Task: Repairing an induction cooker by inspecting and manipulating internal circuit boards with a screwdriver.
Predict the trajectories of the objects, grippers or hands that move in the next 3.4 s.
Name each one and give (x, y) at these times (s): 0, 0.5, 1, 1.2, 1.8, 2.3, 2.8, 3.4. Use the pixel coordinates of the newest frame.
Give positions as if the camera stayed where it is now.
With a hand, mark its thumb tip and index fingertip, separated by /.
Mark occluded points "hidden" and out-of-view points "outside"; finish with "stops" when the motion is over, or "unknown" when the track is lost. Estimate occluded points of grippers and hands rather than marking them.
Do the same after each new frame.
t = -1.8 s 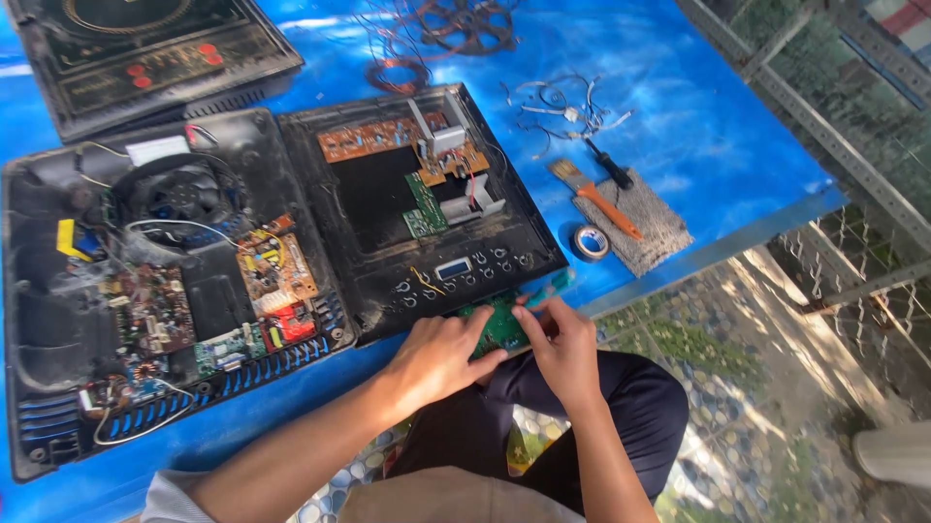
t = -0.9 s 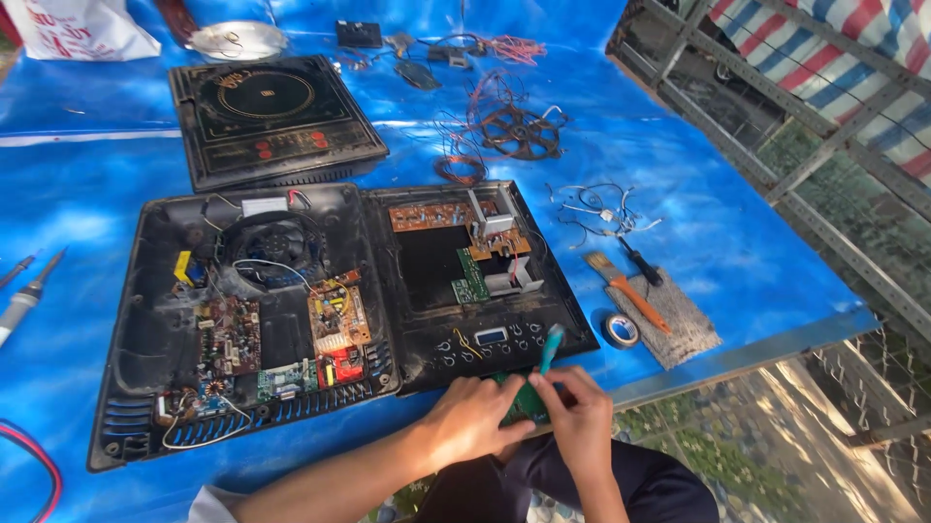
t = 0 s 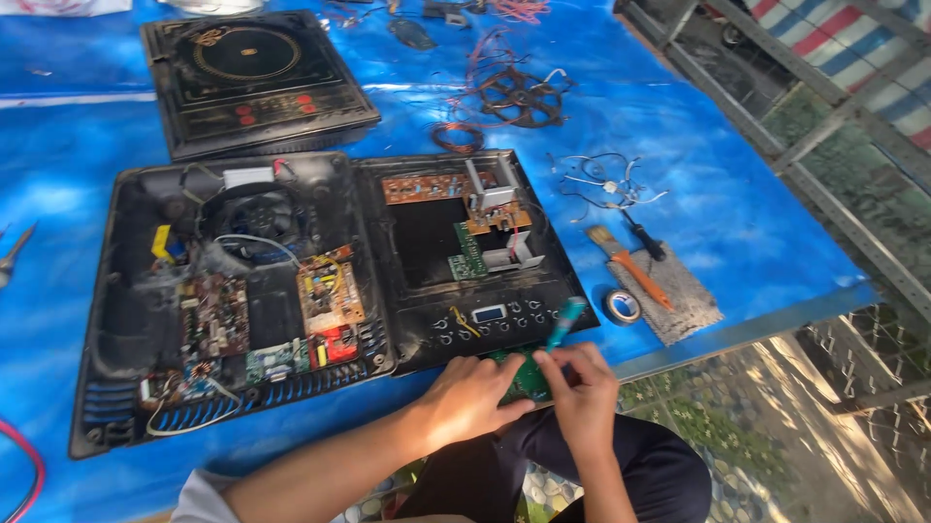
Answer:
teal screwdriver: (560, 330) (555, 328) (552, 346) (565, 390) (580, 357) (557, 356) (580, 349) (571, 382)
right hand: (538, 358)/(544, 363) (537, 358)/(538, 357) (540, 366)/(540, 366) (541, 378)/(541, 369) (553, 366)/(560, 383) (546, 369)/(549, 369) (544, 362)/(559, 375) (537, 373)/(538, 373)

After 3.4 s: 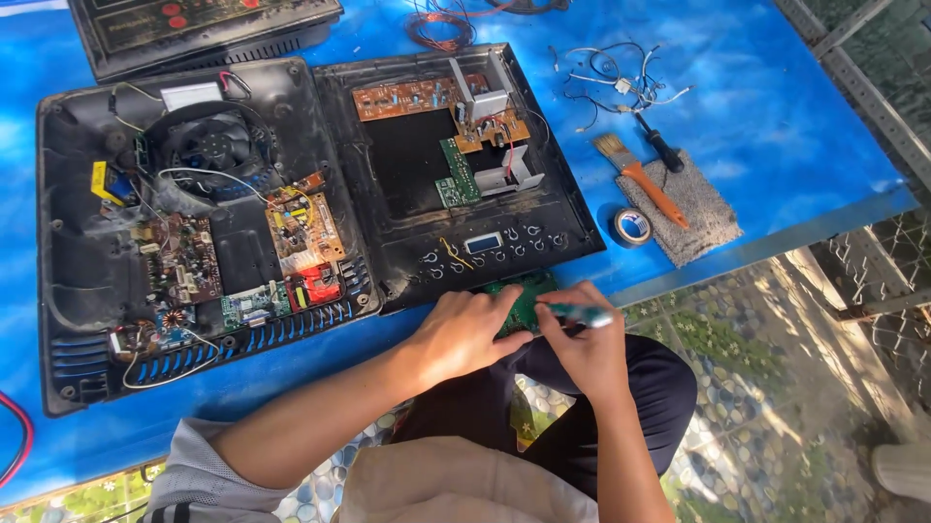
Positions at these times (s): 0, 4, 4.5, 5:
teal screwdriver: (575, 312) hidden hidden (698, 305)

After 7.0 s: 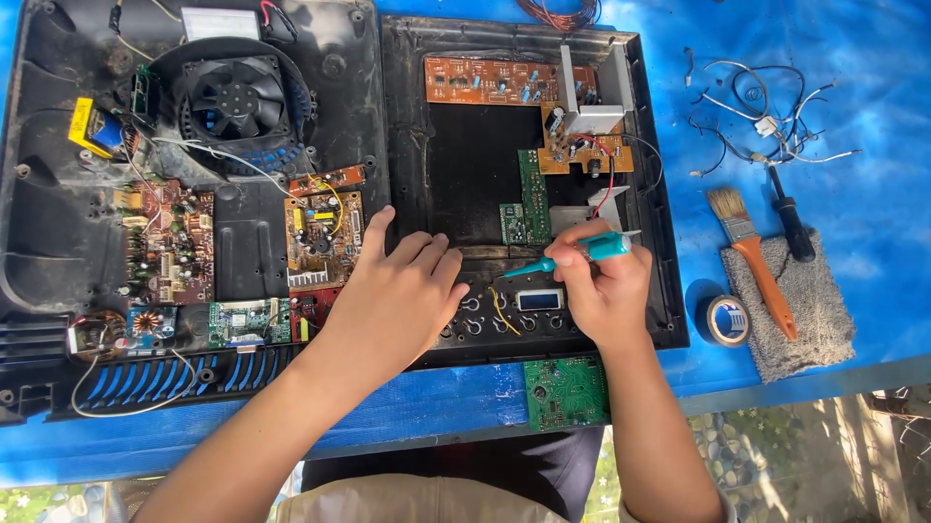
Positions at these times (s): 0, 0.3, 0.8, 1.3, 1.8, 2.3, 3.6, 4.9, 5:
teal screwdriver: (567, 259) (570, 262) (568, 261) (601, 258) (631, 257) (650, 257) (668, 248) (646, 246) (640, 246)
left hand: (464, 290)/(455, 262) (447, 283)/(453, 259) (439, 285)/(452, 257) stops
right hand: (565, 241)/(557, 262) (574, 251)/(565, 262) (564, 254)/(551, 258) (613, 244)/(582, 256) (653, 238)/(613, 252) (679, 239)/(636, 257) (695, 221)/(649, 251) (642, 221)/(642, 263) (631, 224)/(659, 266)

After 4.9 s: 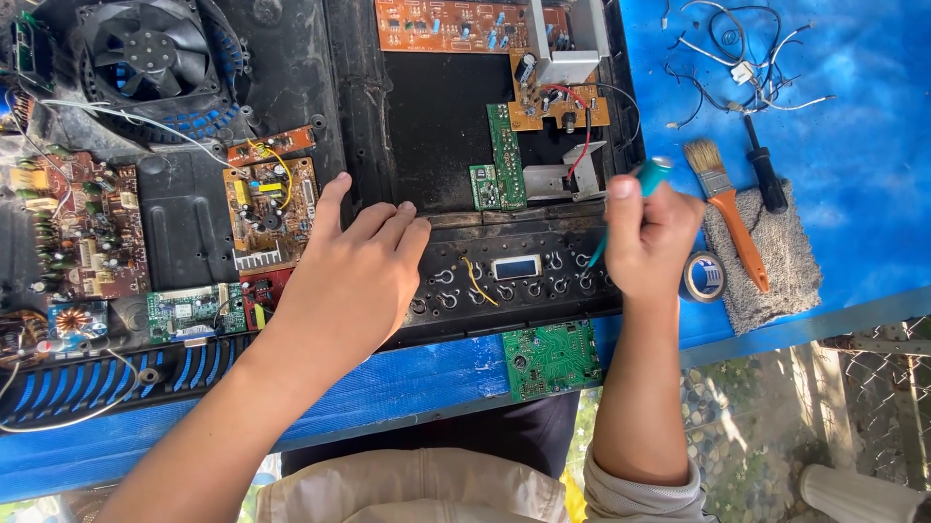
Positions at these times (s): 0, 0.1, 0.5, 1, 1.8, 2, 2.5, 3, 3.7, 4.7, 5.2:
teal screwdriver: (628, 208) (622, 208) (649, 209) (620, 222) (592, 225) (626, 210) (718, 348) (688, 343) (699, 340) (714, 349) (742, 366)
left hand: (411, 262)/(419, 229) (413, 264)/(419, 229) (410, 261)/(418, 228) (414, 258)/(418, 226) (417, 259)/(418, 227) (408, 258)/(422, 226) (405, 327)/(418, 267) outside (375, 427)/(324, 400) outside unknown
right hand: (624, 181)/(624, 226) (612, 184)/(641, 228) (649, 176)/(638, 231) (620, 200)/(596, 231) (585, 210)/(573, 241) (649, 185)/(596, 210) (697, 350)/(701, 319) (652, 352)/(671, 315) (672, 335)/(697, 323) (652, 361)/(712, 312) (666, 373)/(739, 332)

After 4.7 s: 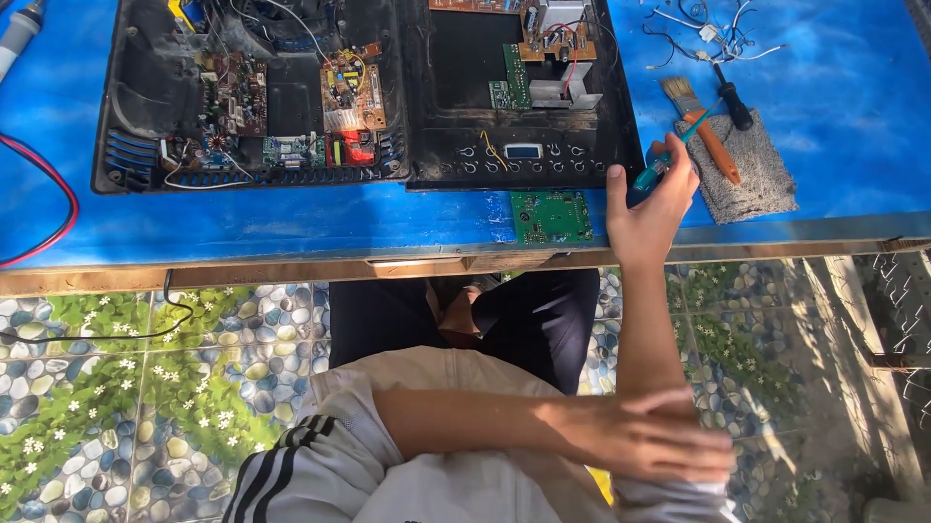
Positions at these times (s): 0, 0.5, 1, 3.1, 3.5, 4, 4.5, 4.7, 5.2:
teal screwdriver: (666, 155) (679, 143) (679, 148) (685, 151) (697, 147) (693, 147) (680, 137) (677, 139) (670, 135)
right hand: (619, 164)/(666, 136) (625, 156)/(677, 126) (627, 158)/(676, 128) (637, 160)/(685, 130) (643, 161)/(690, 134) (638, 160)/(688, 131) (625, 158)/(678, 130) (625, 155)/(676, 126) (618, 157)/(673, 124)

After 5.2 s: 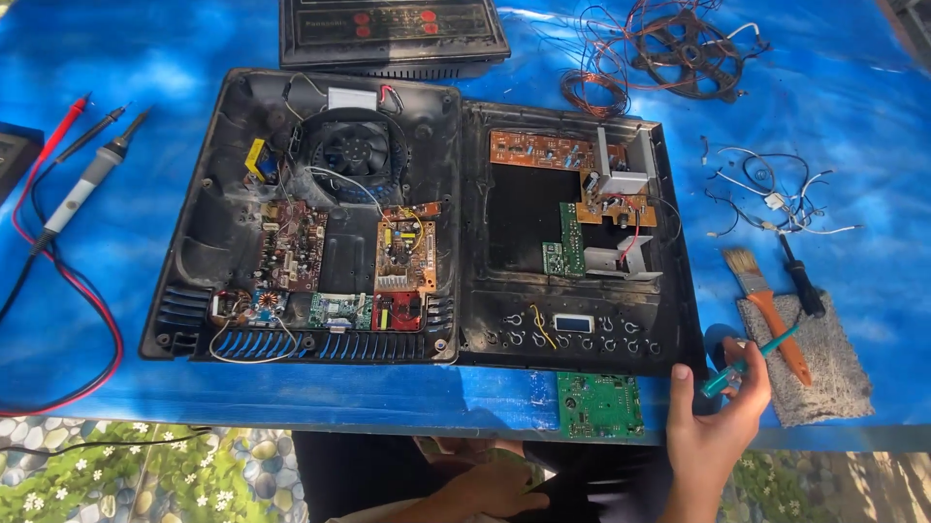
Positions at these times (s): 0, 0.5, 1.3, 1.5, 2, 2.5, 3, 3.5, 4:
teal screwdriver: (746, 362) (769, 384) (564, 220) (566, 220) (562, 224) (557, 230) (548, 223) (554, 221) (557, 217)
left hand: (548, 501)/(524, 493) (557, 512)/(591, 486) (564, 418)/(535, 420) (568, 425)/(536, 427) (564, 426)/(540, 435) (565, 435)/(542, 437) stops
right hand: (684, 370)/(750, 347) (749, 385)/(756, 353) (557, 220)/(557, 218) (559, 218)/(558, 217) (556, 222)/(554, 221) (550, 229)/(549, 225) (545, 231)/(544, 221) (549, 226)/(547, 217) (552, 224)/(551, 211)

